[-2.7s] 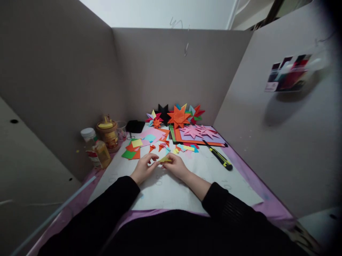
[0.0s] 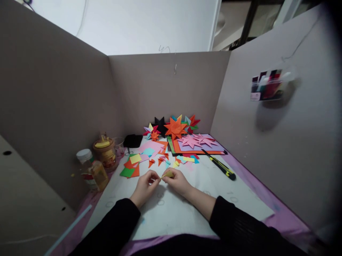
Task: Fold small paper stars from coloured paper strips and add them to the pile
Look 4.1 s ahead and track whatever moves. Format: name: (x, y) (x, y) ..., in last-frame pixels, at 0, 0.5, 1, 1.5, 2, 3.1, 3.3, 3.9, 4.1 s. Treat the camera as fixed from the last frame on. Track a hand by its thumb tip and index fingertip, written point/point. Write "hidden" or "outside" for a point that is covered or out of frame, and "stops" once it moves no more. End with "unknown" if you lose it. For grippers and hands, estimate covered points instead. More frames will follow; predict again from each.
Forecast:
small folded yellow paper: (168, 174) (168, 174) (167, 174) (169, 174) (167, 173) (165, 171) (166, 171) (164, 179) (160, 175)
left hand: (160, 179)/(158, 179) (161, 178)/(160, 180) (160, 178)/(160, 180) (161, 179)/(161, 182) (160, 179)/(161, 182) (159, 175)/(158, 179) (161, 178)/(161, 182) (161, 180)/(159, 171) (160, 179)/(158, 171)

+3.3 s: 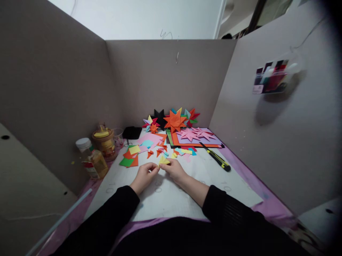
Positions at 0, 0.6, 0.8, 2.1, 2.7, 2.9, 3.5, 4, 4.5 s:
small folded yellow paper: (164, 161) (162, 168) (158, 165) (161, 168) (160, 169) (160, 168) (159, 165) (161, 162) (162, 160)
left hand: (159, 168)/(158, 172) (159, 170)/(157, 161) (158, 168)/(156, 161) (155, 170)/(157, 164) (158, 170)/(158, 167) (158, 171)/(157, 168) (158, 169)/(157, 169) (158, 166)/(156, 165) (156, 164)/(150, 161)
right hand: (160, 165)/(164, 167) (159, 174)/(162, 171) (161, 166)/(163, 163) (165, 167)/(163, 165) (162, 169)/(162, 166) (163, 168)/(163, 166) (161, 167)/(163, 166) (161, 163)/(166, 164) (165, 159)/(172, 159)

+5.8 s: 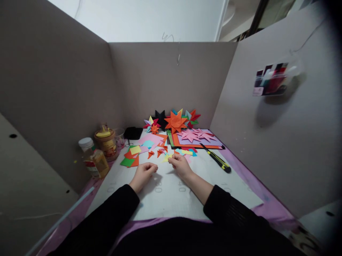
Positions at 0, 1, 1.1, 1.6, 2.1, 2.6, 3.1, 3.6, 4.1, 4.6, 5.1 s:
small folded yellow paper: (166, 159) (162, 167) (162, 167) (163, 167) (162, 169) (160, 167) (161, 165) (162, 166) (159, 163) stops
right hand: (168, 159)/(173, 163) (161, 167)/(164, 169) (161, 167)/(164, 170) (161, 169)/(163, 172) (164, 166)/(167, 169) (162, 171)/(161, 165) (166, 165)/(163, 160) (163, 167)/(161, 165) (161, 168)/(164, 166) (162, 168)/(163, 165) (163, 166)/(164, 164)

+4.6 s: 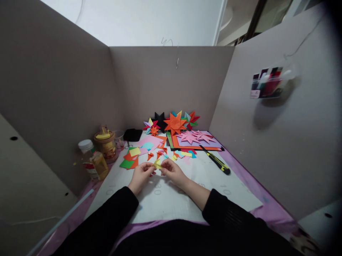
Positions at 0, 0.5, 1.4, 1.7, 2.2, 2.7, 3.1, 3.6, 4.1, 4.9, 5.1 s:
small folded yellow paper: (157, 165) (158, 167) (159, 170) (160, 171) (160, 172) (160, 173) (160, 173) (160, 173) (158, 170) stops
left hand: (156, 167)/(155, 167) (157, 167)/(156, 167) (157, 170)/(159, 168) (158, 171)/(160, 169) (159, 172)/(160, 170) (160, 173)/(160, 171) (159, 172)/(160, 172) (158, 171)/(160, 171) (156, 167)/(156, 169) stops
right hand: (161, 170)/(163, 167) (163, 168)/(163, 166) (162, 168)/(162, 169) (162, 169)/(161, 170) (162, 170)/(161, 172) (162, 172)/(160, 174) (162, 170)/(161, 173) stops

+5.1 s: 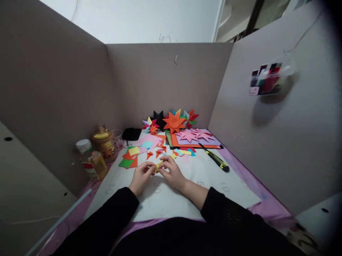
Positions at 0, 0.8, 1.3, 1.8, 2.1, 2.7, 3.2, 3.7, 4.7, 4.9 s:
left hand: (156, 167)/(156, 167) (158, 169)/(157, 163) (158, 169)/(157, 167) (158, 167)/(156, 166) (157, 168)/(158, 168) (155, 167)/(156, 169) (155, 168)/(154, 171) (156, 168)/(156, 172) (160, 171)/(159, 175) (159, 173)/(158, 177)
right hand: (160, 169)/(159, 170) (162, 167)/(159, 167) (161, 168)/(160, 167) (163, 163)/(162, 159) (162, 165)/(161, 168) (162, 165)/(160, 168) (159, 169)/(159, 167) (160, 167)/(160, 171) (162, 168)/(162, 170) (164, 164)/(165, 166)

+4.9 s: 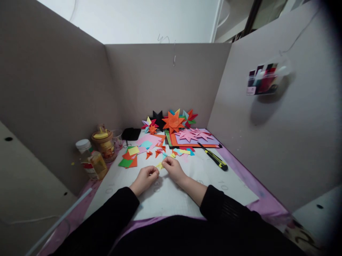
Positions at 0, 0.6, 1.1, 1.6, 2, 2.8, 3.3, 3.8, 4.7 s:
left hand: (159, 172)/(158, 176) (159, 171)/(158, 175) (160, 170)/(160, 174) (155, 167)/(156, 168) (153, 164)/(152, 169) (154, 166)/(155, 169) (155, 167)/(155, 171) (156, 169)/(157, 171) (152, 164)/(152, 167)
right hand: (163, 163)/(164, 166) (160, 169)/(159, 171) (161, 167)/(162, 169) (161, 166)/(163, 168) (160, 166)/(160, 167) (161, 168)/(160, 171) (160, 169)/(158, 170) (161, 168)/(159, 171) (164, 162)/(164, 164)

